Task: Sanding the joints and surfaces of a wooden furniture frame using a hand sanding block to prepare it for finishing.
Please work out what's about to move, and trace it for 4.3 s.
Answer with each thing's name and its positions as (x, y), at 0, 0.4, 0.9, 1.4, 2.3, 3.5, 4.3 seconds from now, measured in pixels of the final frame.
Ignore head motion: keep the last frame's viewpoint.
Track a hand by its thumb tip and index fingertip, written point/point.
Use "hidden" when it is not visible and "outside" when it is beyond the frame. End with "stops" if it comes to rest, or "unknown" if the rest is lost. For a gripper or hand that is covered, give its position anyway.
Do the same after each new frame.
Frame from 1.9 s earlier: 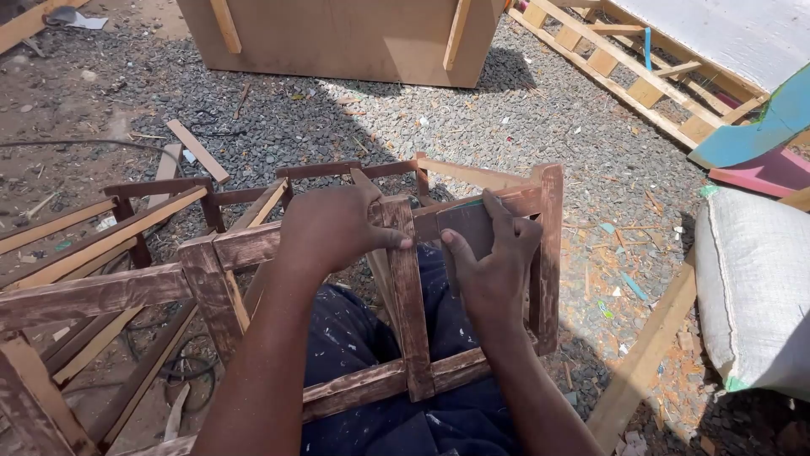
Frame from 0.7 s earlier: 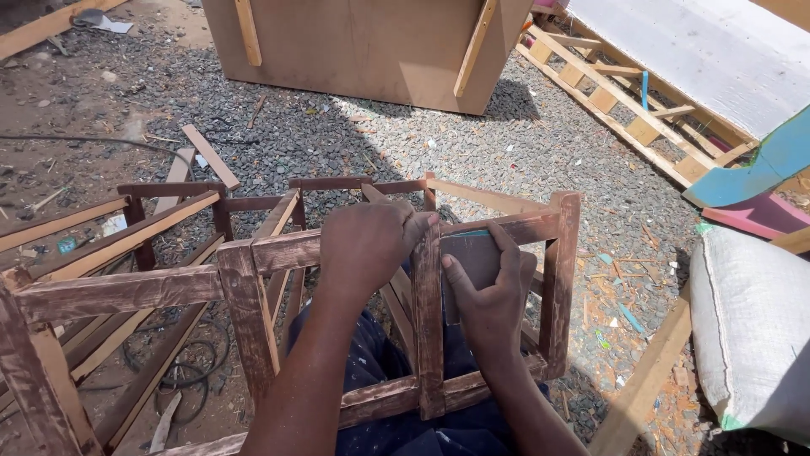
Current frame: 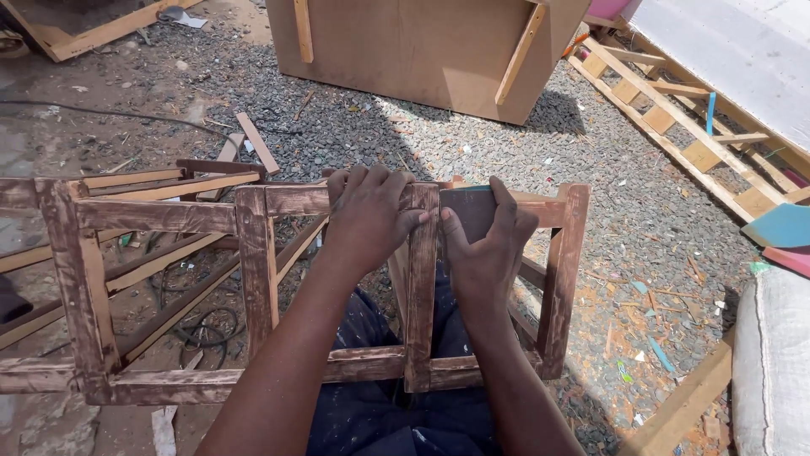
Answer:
brown wooden rack frame: (272, 266) (254, 267) (256, 272) (258, 270) (264, 273) (273, 239) (293, 214)
folded sandpaper block: (468, 212) (461, 203) (459, 210) (456, 213) (450, 212) (437, 208) (437, 229)
left hand: (420, 218)/(408, 182) (418, 218)/(404, 180) (420, 220)/(406, 178) (410, 215)/(398, 182) (416, 224)/(377, 188) (411, 221)/(372, 188) (402, 240)/(375, 200)
right hand: (445, 209)/(494, 177) (433, 208)/(483, 170) (435, 210)/(478, 193) (426, 217)/(471, 198) (424, 227)/(463, 198) (415, 222)/(445, 186) (413, 236)/(443, 202)

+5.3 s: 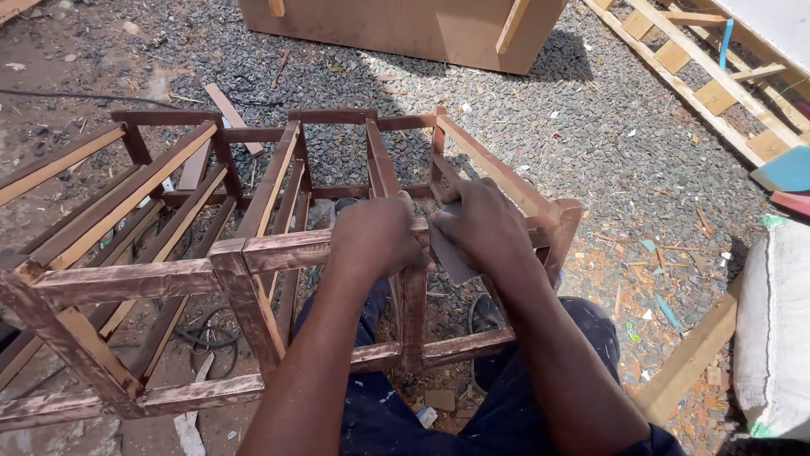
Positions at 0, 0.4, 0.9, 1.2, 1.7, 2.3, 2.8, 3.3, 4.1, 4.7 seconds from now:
brown wooden rack frame: (266, 253) (264, 260) (261, 270) (264, 270) (261, 269) (264, 268) (265, 273) (271, 269) (276, 277) (277, 275)
folded sandpaper block: (449, 251) (458, 268) (461, 244) (452, 223) (532, 219) (466, 224) (465, 223) (474, 234) (477, 237) (499, 229)
left hand: (416, 266)/(396, 203) (417, 267)/(400, 235) (418, 267)/(404, 247) (416, 265)/(405, 250) (412, 257)/(410, 251) (412, 266)/(410, 246) (406, 263)/(411, 247) (414, 253)/(415, 246) (429, 265)/(410, 200) (451, 274)/(419, 239)
right hand: (441, 219)/(445, 206) (449, 234)/(453, 220) (461, 294)/(457, 229) (464, 260)/(432, 225) (513, 247)/(495, 223) (464, 260)/(436, 231) (457, 276)/(434, 228) (470, 278)/(438, 238) (458, 277)/(439, 239) (491, 269)/(472, 232)

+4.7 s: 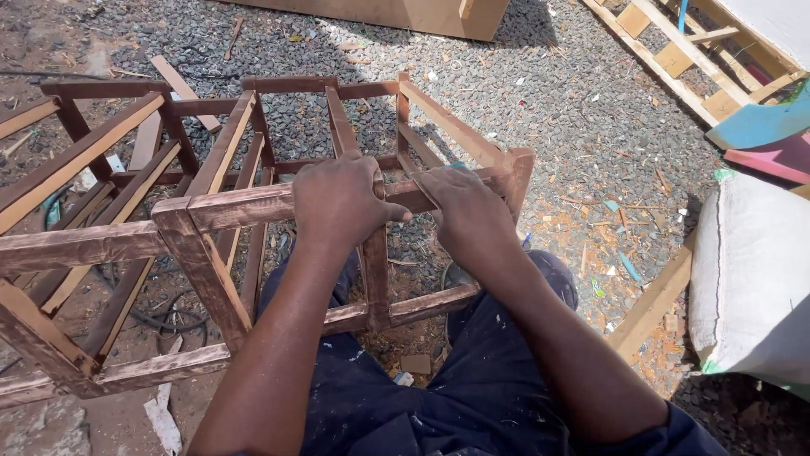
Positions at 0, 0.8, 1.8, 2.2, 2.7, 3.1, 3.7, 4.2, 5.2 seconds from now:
brown wooden rack frame: (221, 222) (222, 219) (219, 213) (222, 213) (218, 210) (218, 211) (223, 210) (235, 208) (301, 195)
folded sandpaper block: (448, 171) (427, 177) (438, 173) (472, 160) (422, 158) (441, 169) (435, 169) (424, 188) (493, 127)
left hand: (402, 217)/(370, 185) (404, 214)/(371, 188) (404, 215)/(373, 178) (405, 209)/(374, 174) (402, 200)/(378, 156) (404, 209)/(375, 158) (407, 214)/(374, 158) (389, 188)/(375, 161) (483, 143)/(491, 123)
right hand: (441, 211)/(422, 176) (439, 216)/(404, 185) (444, 218)/(414, 181) (461, 197)/(427, 168) (420, 201)/(390, 163) (425, 204)/(411, 174) (439, 200)/(408, 176) (444, 226)/(400, 205) (553, 169)/(533, 167)

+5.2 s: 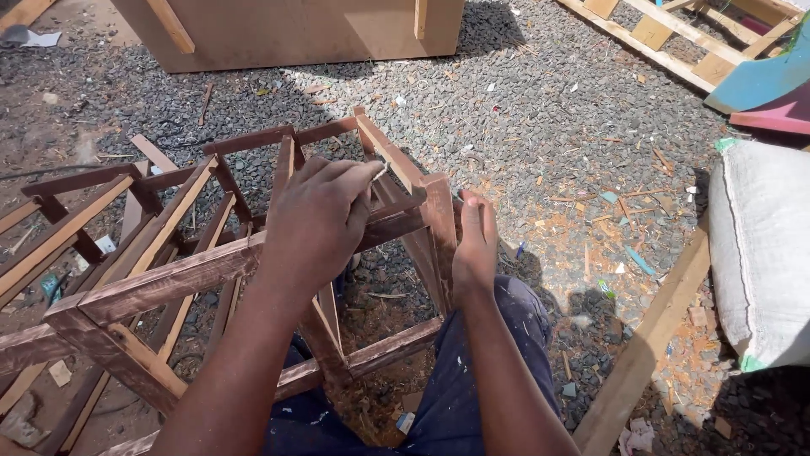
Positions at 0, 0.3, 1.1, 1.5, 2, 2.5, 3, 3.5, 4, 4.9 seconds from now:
brown wooden rack frame: (190, 281) (194, 283) (172, 289) (174, 283) (174, 280) (175, 281) (169, 279) (168, 280) (166, 285) (177, 280)
folded sandpaper block: (377, 172) (422, 202) (371, 205) (382, 214) (414, 204) hidden hidden hidden hidden hidden
left hand: (367, 192)/(376, 168) (416, 216)/(416, 196) (335, 181)/(337, 137) (397, 229)/(387, 202) (403, 205)/(398, 212) (385, 194)/(396, 219) (419, 201)/(416, 234) (420, 192)/(415, 228) (431, 215)/(422, 215) (412, 218)/(411, 236)
right hand: (466, 199)/(457, 196) (476, 203)/(437, 213) (459, 187)/(411, 209) (459, 193)/(432, 213) (452, 194)/(438, 211) (455, 194)/(446, 210) (446, 185)/(421, 220) (453, 203)/(428, 220) (435, 190)/(427, 207) (442, 188)/(437, 216)

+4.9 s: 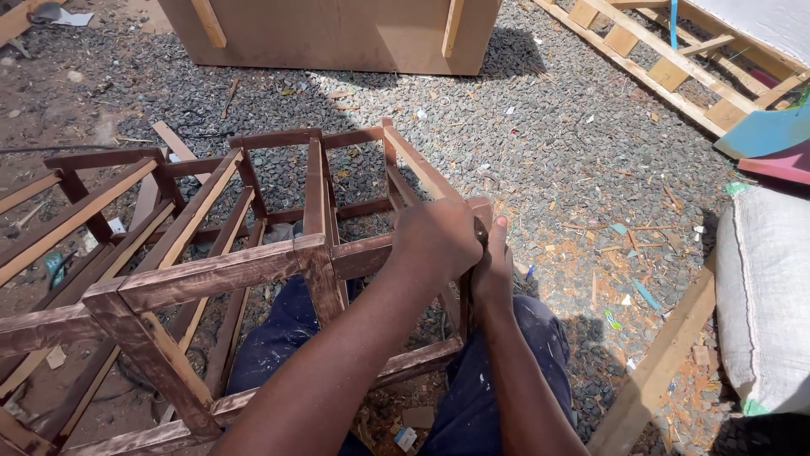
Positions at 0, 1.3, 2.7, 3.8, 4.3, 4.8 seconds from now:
folded sandpaper block: hidden hidden (451, 241) (457, 240) (424, 243) (417, 247)
left hand: (451, 233)/(449, 251) (466, 237)/(470, 260) (451, 251)/(458, 230) (449, 253)/(457, 241) (436, 268)/(444, 237) (430, 257)/(426, 223)
right hand: (487, 207)/(469, 232) (496, 212)/(464, 235) (499, 209)/(473, 229) (503, 213)/(471, 231) (500, 224)/(458, 231) (413, 296)/(435, 222)

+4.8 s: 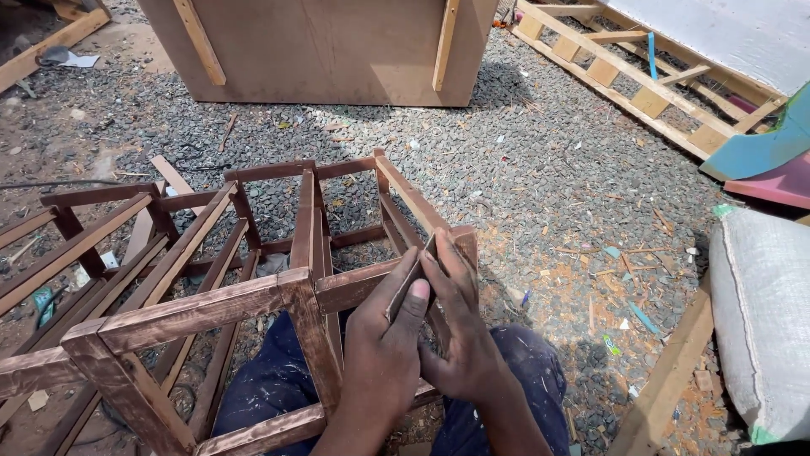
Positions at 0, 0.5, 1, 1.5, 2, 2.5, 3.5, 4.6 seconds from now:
brown wooden rack frame: (200, 307) (201, 309) (204, 306) (187, 316) (179, 314) (190, 312) stops
folded sandpaper block: (408, 281) (521, 263) (436, 285) (413, 290) (475, 281) (492, 280) (487, 283) (407, 309)
left hand: (419, 292)/(415, 257) (435, 271)/(417, 268) (421, 243)/(402, 284) (415, 247)/(418, 262) (433, 255)/(406, 285) (422, 261)/(431, 264) (418, 261)/(416, 284) (419, 252)/(416, 282)
right hand: (405, 331)/(424, 257) (510, 277)/(525, 263) (465, 329)/(466, 254) (436, 314)/(430, 261) (477, 281)/(533, 240) (477, 258)/(519, 255) (461, 265)/(500, 270) (375, 313)/(415, 307)

